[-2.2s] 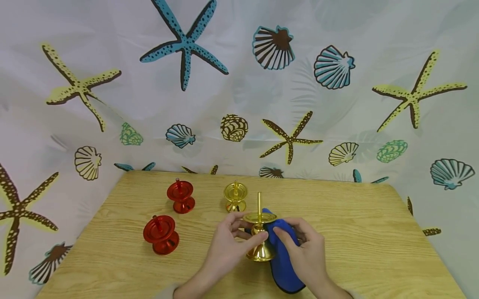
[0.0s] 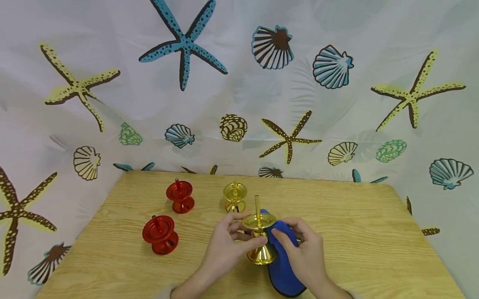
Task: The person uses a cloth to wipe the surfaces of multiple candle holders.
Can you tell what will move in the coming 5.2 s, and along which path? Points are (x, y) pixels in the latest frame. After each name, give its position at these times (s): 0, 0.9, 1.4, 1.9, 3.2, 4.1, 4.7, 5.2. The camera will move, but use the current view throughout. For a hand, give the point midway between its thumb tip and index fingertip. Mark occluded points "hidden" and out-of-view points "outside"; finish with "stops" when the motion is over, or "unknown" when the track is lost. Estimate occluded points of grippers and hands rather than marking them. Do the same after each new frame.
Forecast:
gold candle holder: (260, 237) (247, 232) (231, 237) (234, 239) (229, 243) stops
blue cloth: (284, 257) (297, 250) (324, 250) (335, 251) stops
left hand: (245, 216) (228, 219) (215, 224) (215, 227) (206, 208) (219, 190) (224, 191) (226, 186)
right hand: (258, 220) (280, 214) (309, 208) (322, 209) stops

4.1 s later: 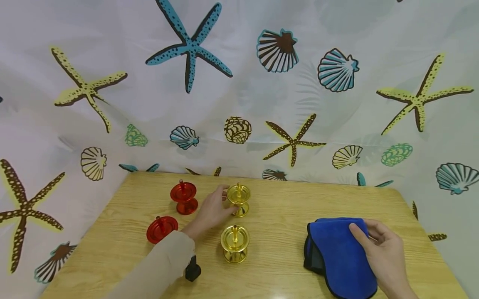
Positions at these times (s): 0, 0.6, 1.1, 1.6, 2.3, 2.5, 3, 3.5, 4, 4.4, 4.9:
gold candle holder: (239, 200) (240, 201) (241, 196) (238, 176) (257, 208) (261, 216) (274, 234) (277, 240) (280, 246) stops
blue cloth: (340, 256) (339, 256) (339, 254) (337, 253) (330, 248) (327, 247) (321, 248) (321, 256) (310, 252) (296, 234) (303, 254)
left hand: (222, 192) (228, 192) (229, 188) (227, 170) (246, 195) (251, 204) (263, 219) (267, 227) (268, 232) stops
right hand: (327, 214) (327, 214) (326, 212) (325, 211) (317, 208) (312, 207) (301, 208) (287, 213) (275, 227) (272, 241) (272, 238)

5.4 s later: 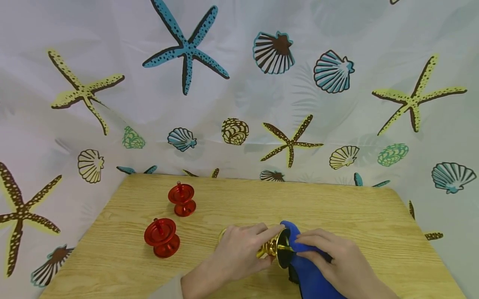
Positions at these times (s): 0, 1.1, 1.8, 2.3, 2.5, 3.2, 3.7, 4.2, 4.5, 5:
blue cloth: (308, 266) (299, 252) (305, 263) (311, 267) (313, 267) (310, 267) (317, 257) (303, 259) (303, 268) (302, 272)
right hand: (280, 239) (265, 240) (269, 240) (283, 234) (282, 234) (275, 234) (291, 220) (276, 234) (270, 241) (267, 232)

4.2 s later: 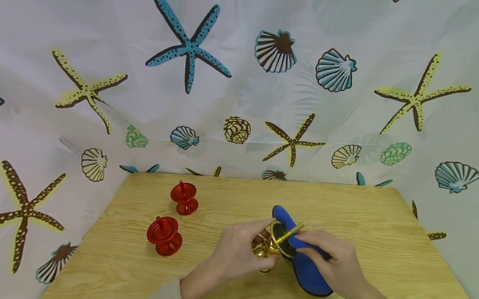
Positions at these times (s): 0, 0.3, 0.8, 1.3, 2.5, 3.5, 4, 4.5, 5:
blue cloth: (305, 257) (305, 266) (303, 270) (303, 264) (302, 266) (302, 265) (313, 258) (308, 259) (304, 260)
right hand: (278, 232) (272, 239) (269, 230) (274, 240) (270, 235) (271, 236) (290, 220) (282, 224) (278, 229)

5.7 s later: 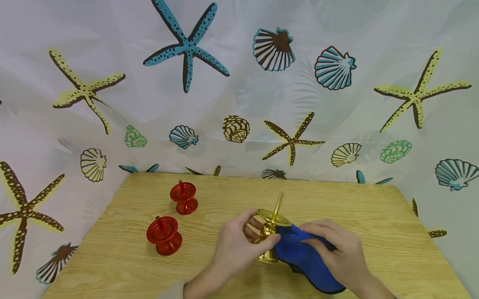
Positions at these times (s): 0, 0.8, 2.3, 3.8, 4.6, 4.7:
blue cloth: (307, 257) (306, 258) (300, 260) (296, 266) (302, 262) (305, 261)
right hand: (284, 225) (280, 222) (273, 222) (264, 225) (281, 225) (286, 222)

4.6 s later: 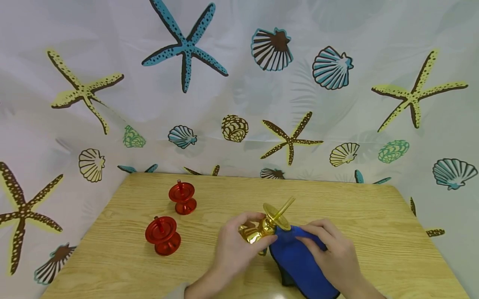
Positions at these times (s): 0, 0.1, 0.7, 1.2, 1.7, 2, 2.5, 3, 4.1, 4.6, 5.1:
gold candle holder: (266, 226) (266, 226) (273, 235) (284, 242) (283, 244) (285, 248) (278, 246) (273, 244) (279, 248) (275, 247) (272, 247)
blue cloth: (301, 261) (303, 260) (318, 245) (313, 235) (307, 236) (312, 242) (291, 229) (300, 228) (308, 250) (283, 227) (298, 230)
left hand: (256, 220) (256, 220) (258, 229) (266, 234) (264, 234) (266, 239) (262, 236) stops
right hand: (279, 224) (285, 221) (295, 207) (286, 204) (275, 214) (271, 221) (269, 235) (268, 247) (263, 219) (263, 230) (267, 246)

